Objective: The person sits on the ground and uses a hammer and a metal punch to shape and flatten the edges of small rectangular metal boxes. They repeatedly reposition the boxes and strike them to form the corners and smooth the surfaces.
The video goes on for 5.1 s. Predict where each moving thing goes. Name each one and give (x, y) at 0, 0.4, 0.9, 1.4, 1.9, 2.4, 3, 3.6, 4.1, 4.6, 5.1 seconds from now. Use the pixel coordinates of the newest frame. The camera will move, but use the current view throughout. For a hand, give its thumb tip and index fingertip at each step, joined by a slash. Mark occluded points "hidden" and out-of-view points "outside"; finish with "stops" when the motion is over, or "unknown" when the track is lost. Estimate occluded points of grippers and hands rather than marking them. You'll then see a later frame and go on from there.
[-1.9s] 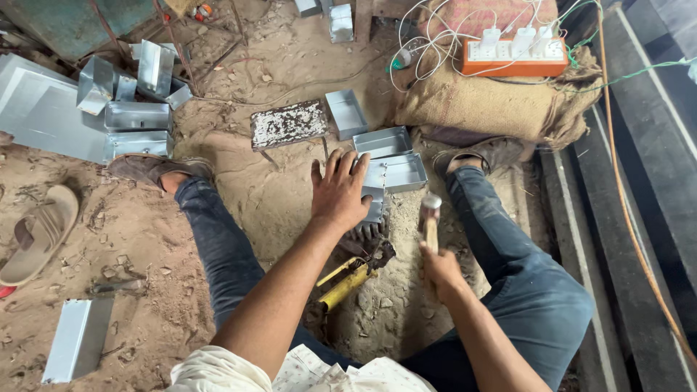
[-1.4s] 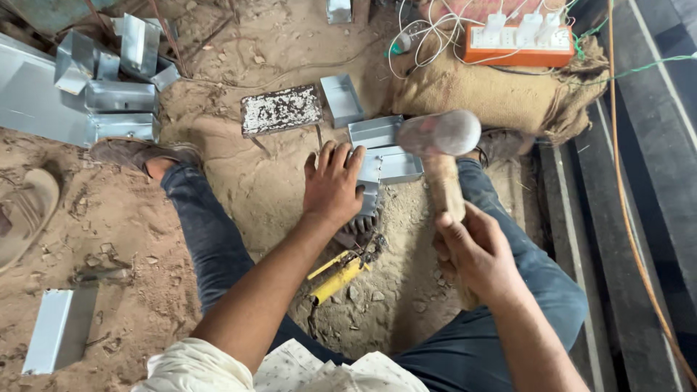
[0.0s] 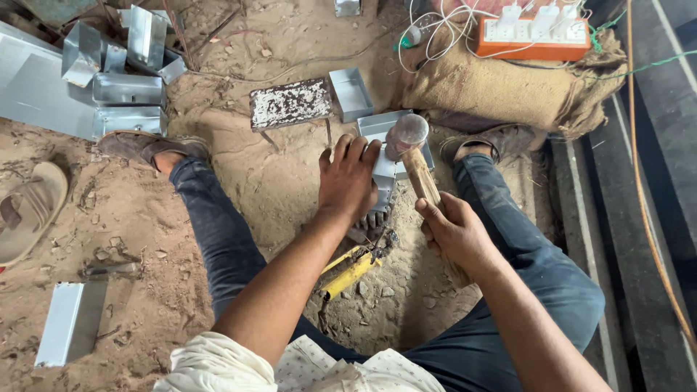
wooden-handled hammer: (425, 185) (427, 188) (440, 244) (433, 257) (457, 203) (436, 186) (428, 175) (447, 196) (434, 205) (415, 192) (403, 196)
rectangular sheet-metal box: (376, 177) (376, 182) (374, 179) (375, 180) (377, 177) (379, 170) (378, 170) (360, 175) (386, 182) (387, 180) (396, 180)
left hand: (366, 185)/(375, 142) (367, 187)/(376, 145) (369, 185)/(373, 140) (369, 187)/(373, 141) (369, 184)/(375, 144) (372, 185)/(375, 145) (374, 190)/(375, 144) (356, 185)/(337, 146) (367, 187)/(361, 169) stops
right hand: (419, 201)/(424, 219) (421, 204)/(422, 221) (428, 255)/(434, 268) (422, 253)/(426, 262) (462, 239)/(451, 242) (434, 219)/(434, 231) (422, 206)/(420, 210) (434, 227)/(436, 224) (420, 237)/(424, 232) (406, 227)/(415, 233) (399, 222)/(415, 233)

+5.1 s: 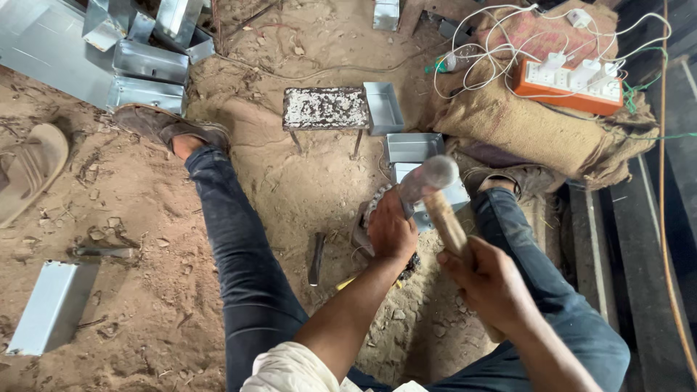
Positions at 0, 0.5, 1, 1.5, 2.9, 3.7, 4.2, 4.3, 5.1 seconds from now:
wooden-handled hammer: (449, 226) (440, 198) (460, 217) (494, 254) (466, 236) (458, 228) (450, 229) (445, 236) (466, 235)
rectangular sheet-metal box: (427, 205) (428, 196) (419, 193) (387, 193) (377, 197) (377, 200) (366, 198) (369, 196) (353, 203)
left hand: (407, 197)/(397, 186) (406, 195)/(399, 185) (397, 199)/(390, 183) (409, 186)/(423, 177) (399, 196)/(402, 189) (402, 194)/(401, 187) (378, 203)/(394, 180) (379, 208)/(397, 179) (393, 172)/(389, 171)
right hand: (442, 254)/(456, 267) (433, 228)/(448, 242) (451, 250)/(450, 257) (474, 275)/(479, 261) (460, 247)/(455, 261) (447, 234)/(451, 254) (444, 242)/(450, 265) (440, 246)/(443, 267) (456, 242)/(454, 259)

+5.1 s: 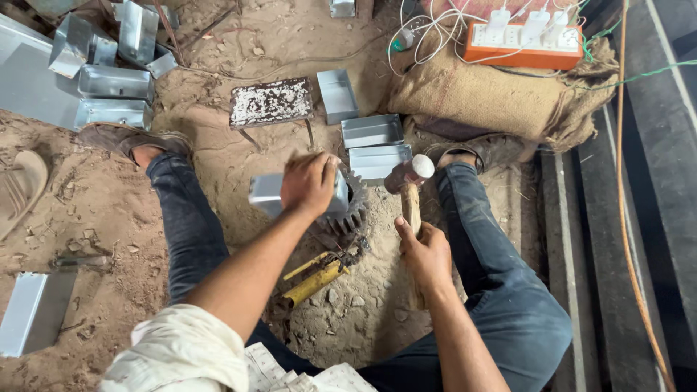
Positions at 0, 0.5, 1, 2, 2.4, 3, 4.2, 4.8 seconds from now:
wooden-handled hammer: (411, 212) (403, 209) (405, 208) (396, 217) (415, 208) (424, 211) (381, 182) (366, 198)
rectangular sheet-metal box: (298, 193) (313, 184) (326, 192) (323, 190) (320, 186) (336, 160) stops
left hand: (332, 158)/(333, 157) (354, 169)/(353, 169) (357, 171)/(346, 191) (350, 160)/(345, 182) (358, 163)/(340, 182) (357, 174)/(350, 173) (366, 188)/(355, 201) (365, 185)/(356, 198)
right hand: (397, 220)/(404, 239) (394, 220)/(398, 239) (398, 219)/(398, 231) (384, 225)/(398, 236) (406, 215)/(408, 236) (415, 213)/(410, 231) (373, 205)/(401, 224) (359, 216)/(391, 228)

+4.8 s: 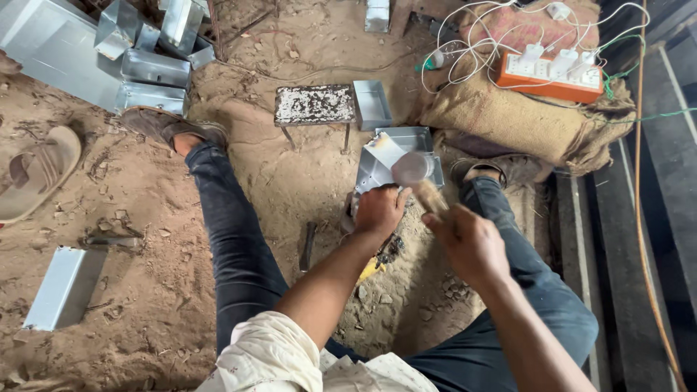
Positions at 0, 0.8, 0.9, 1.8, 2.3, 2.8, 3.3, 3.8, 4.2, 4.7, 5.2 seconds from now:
wooden-handled hammer: (431, 200) (431, 255) (434, 254) (435, 263) (425, 266) (424, 265) (425, 266) (425, 267) (425, 264) (436, 266) (442, 263)
rectangular sheet-metal box: (381, 164) (377, 168) (376, 170) (375, 173) (383, 183) (400, 145) (398, 182) (387, 188) (391, 192) stops
left hand: (409, 189)/(396, 202) (404, 195)/(386, 207) (403, 197)/(383, 214) (397, 194)/(391, 184) (403, 198)/(402, 184) (422, 217)/(428, 212) (410, 217)/(404, 220) (392, 226)/(402, 218) (361, 284)/(364, 268) (371, 354)/(352, 353) (373, 360)/(357, 362)
right hand: (425, 215)/(451, 229) (422, 258)/(426, 277) (416, 260)/(424, 277) (426, 257)/(425, 254) (418, 257)/(419, 264) (418, 256)/(418, 265) (419, 257)/(418, 266) (420, 258)/(421, 264) (421, 258)/(419, 264) (436, 251)/(434, 257) (444, 249)/(442, 249)

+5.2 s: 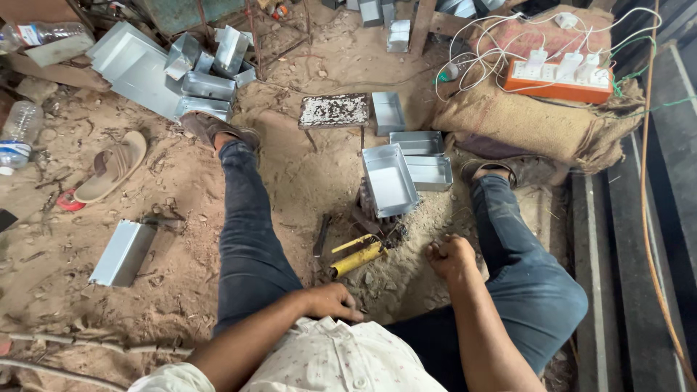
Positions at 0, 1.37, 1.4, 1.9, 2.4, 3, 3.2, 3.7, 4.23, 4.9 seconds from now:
wooden-handled hammer: (441, 249) (427, 247) (428, 244) (434, 261) (432, 256) (435, 253) (436, 252) (432, 249) stops
left hand: (359, 319)/(346, 322) (366, 291)/(358, 288) (366, 291)/(358, 289) (360, 228)/(359, 233) (369, 194)/(368, 181) (370, 206)/(355, 179) (337, 224)/(328, 203) (324, 219)/(322, 212) (326, 219)/(325, 215) (323, 223)/(324, 220)
right hand: (443, 236)/(442, 236) (436, 239)/(434, 231) (436, 238)/(433, 231) (437, 252)/(427, 256) (439, 245)/(431, 248) (441, 240)/(431, 245) (441, 238)/(432, 244) (442, 241)/(436, 244) (435, 234)/(428, 239) (439, 235)/(431, 242)

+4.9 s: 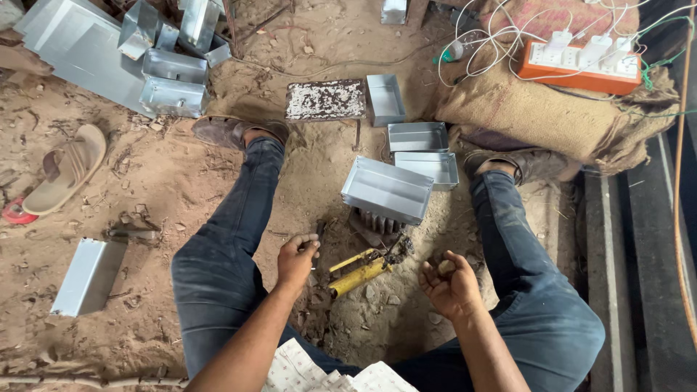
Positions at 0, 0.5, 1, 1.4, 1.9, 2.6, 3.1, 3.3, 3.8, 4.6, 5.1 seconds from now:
wooden-handled hammer: (445, 267) (443, 264) (428, 286) (427, 285) (514, 209) (486, 246) (475, 241) (474, 247) (474, 241) (476, 237) (470, 235)
dark metal punch: (315, 240) (312, 236) (316, 239) (317, 239) (319, 241) (320, 234) (318, 235) (316, 236) (304, 232) (349, 175) (351, 173)
left hand: (317, 244)/(317, 238) (316, 241)/(318, 237) (314, 240)/(316, 237) (318, 236)/(321, 239) (312, 240)/(316, 239) (322, 229)/(315, 228) (319, 238)/(310, 234) (318, 236)/(310, 237) (305, 222)/(306, 225) (365, 187)/(353, 182) (374, 180)/(359, 179)
right hand: (450, 253)/(441, 261) (449, 253)/(440, 257) (425, 268)/(410, 271) (426, 266)/(426, 269) (479, 249)/(536, 225) (463, 251)/(466, 256) (458, 246)/(459, 254) (455, 248)/(458, 253) (456, 241)/(460, 257) (453, 238)/(460, 252) (450, 238)/(456, 251)

